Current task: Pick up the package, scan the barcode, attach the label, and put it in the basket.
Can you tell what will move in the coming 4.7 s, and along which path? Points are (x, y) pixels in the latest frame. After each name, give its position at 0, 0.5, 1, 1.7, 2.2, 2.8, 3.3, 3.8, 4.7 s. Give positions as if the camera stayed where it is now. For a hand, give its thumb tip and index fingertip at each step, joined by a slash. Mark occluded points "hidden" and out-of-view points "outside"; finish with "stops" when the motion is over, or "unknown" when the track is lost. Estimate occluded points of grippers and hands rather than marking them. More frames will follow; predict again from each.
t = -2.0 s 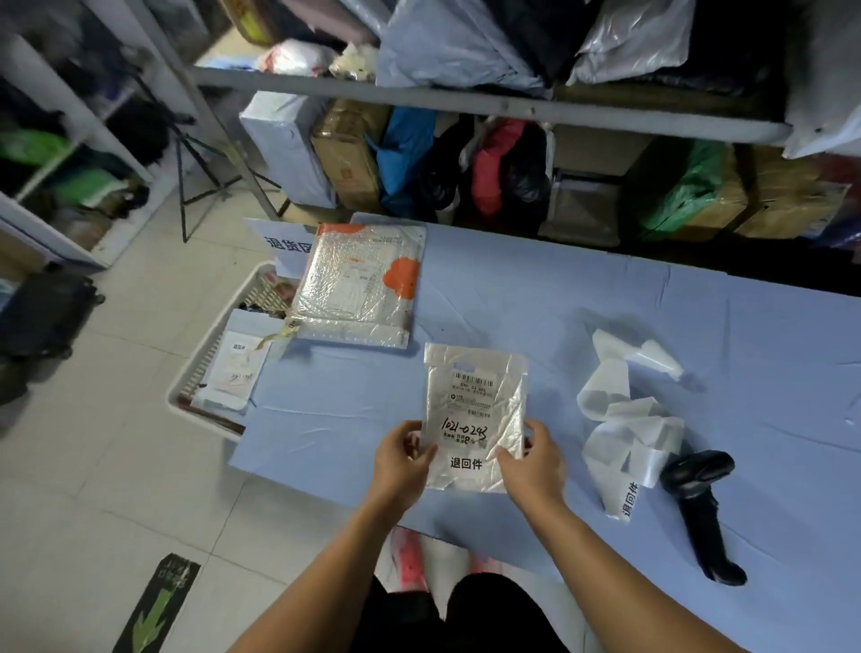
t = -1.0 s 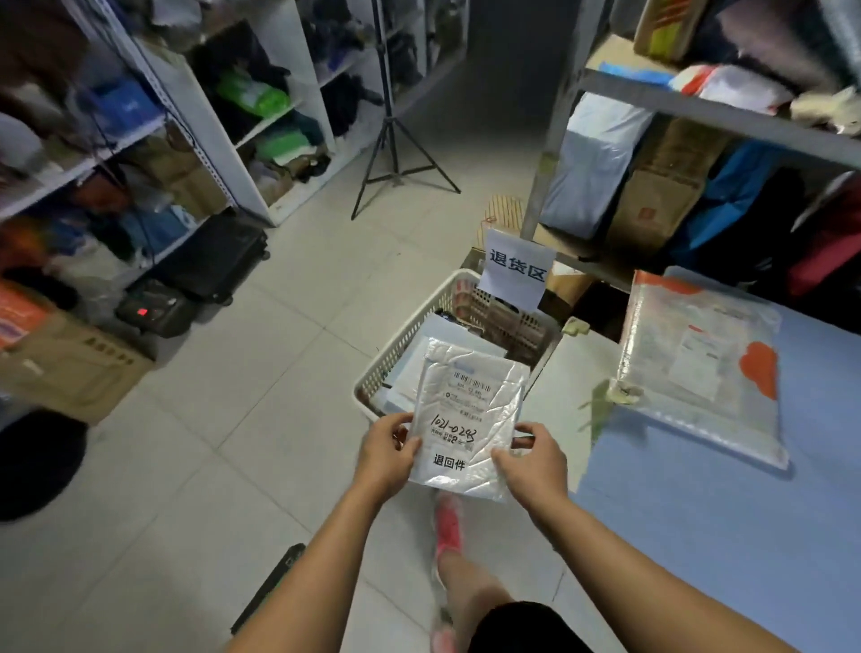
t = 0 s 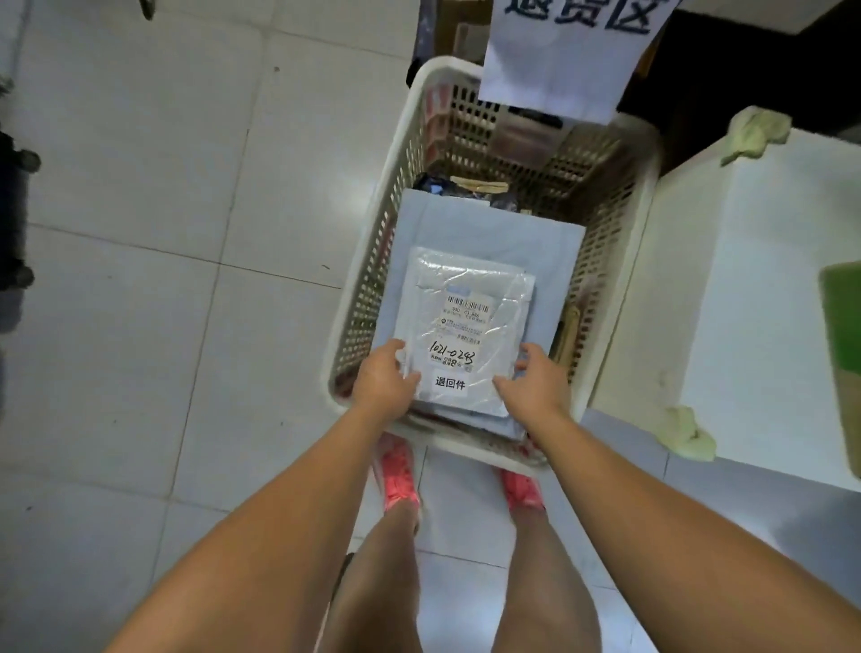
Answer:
small white padded mailer: (461, 331) (484, 344) stops
left hand: (417, 374)/(403, 345) (606, 380)/(631, 287) unknown
right hand: (496, 376)/(515, 348) outside unknown

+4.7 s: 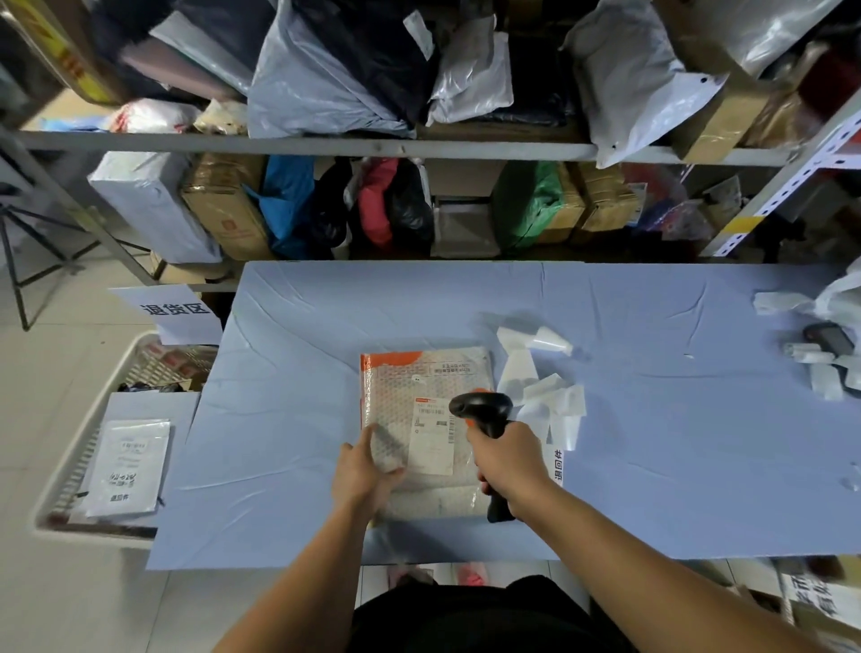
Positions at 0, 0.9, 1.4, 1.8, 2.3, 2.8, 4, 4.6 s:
black handheld barcode scanner: (491, 444) (502, 450) (512, 425) (525, 420) (540, 414) (533, 401) (631, 437) (634, 449)
left hand: (406, 465)/(379, 422) (405, 465)/(377, 421) (408, 465)/(376, 423) (406, 468)/(377, 425) (406, 466)/(379, 425) (408, 467)/(378, 425) (545, 450)/(536, 421) (556, 425)/(551, 424)
right hand: (471, 427)/(474, 450) (481, 433)/(485, 459) (518, 448)/(520, 445) (545, 437)/(548, 435) (567, 433)/(562, 424) (544, 429)/(558, 431) (625, 452)/(643, 441) (582, 451)/(576, 413)

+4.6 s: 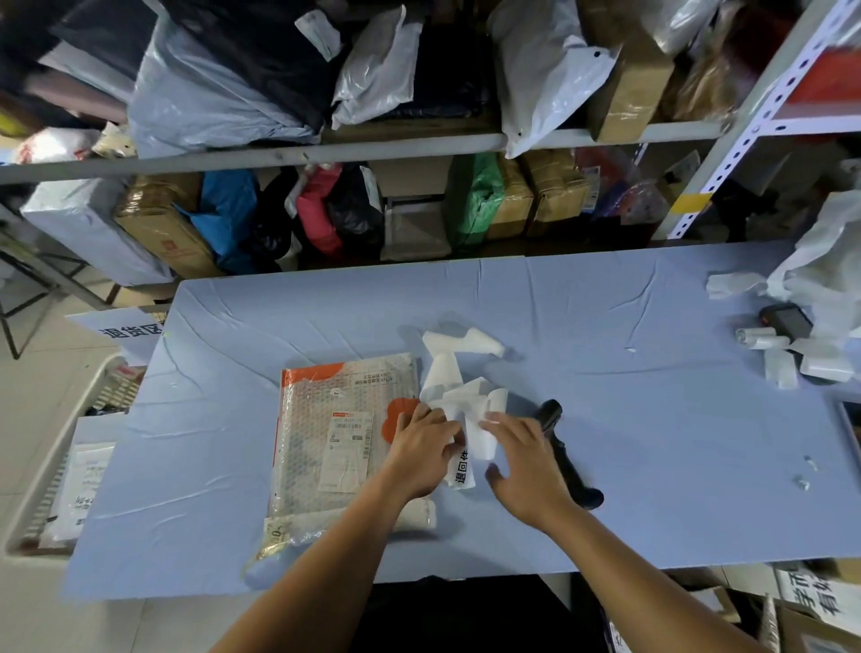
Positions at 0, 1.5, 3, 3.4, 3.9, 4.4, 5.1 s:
clear and orange bubble mailer: (348, 448) (348, 448) (348, 448) (348, 448) (348, 448) (348, 446) (280, 486)
white label backing strip: (465, 397) (471, 396) (480, 411) stops
white return label sticker: (461, 469) (441, 455) (323, 453) (294, 428) (302, 426) (297, 431) (220, 481)
left hand: (460, 435)/(458, 434) (445, 428)/(454, 438) (325, 449)/(316, 429) (291, 425)/(288, 408) (300, 430)/(304, 423) (287, 450)/(273, 430) (205, 531)/(198, 492)
right hand: (487, 461)/(483, 421) (454, 433)/(448, 429) (336, 447)/(347, 435) (311, 420)/(317, 418) (316, 433)/(311, 427) (365, 427)/(408, 414) (303, 490)/(314, 468)

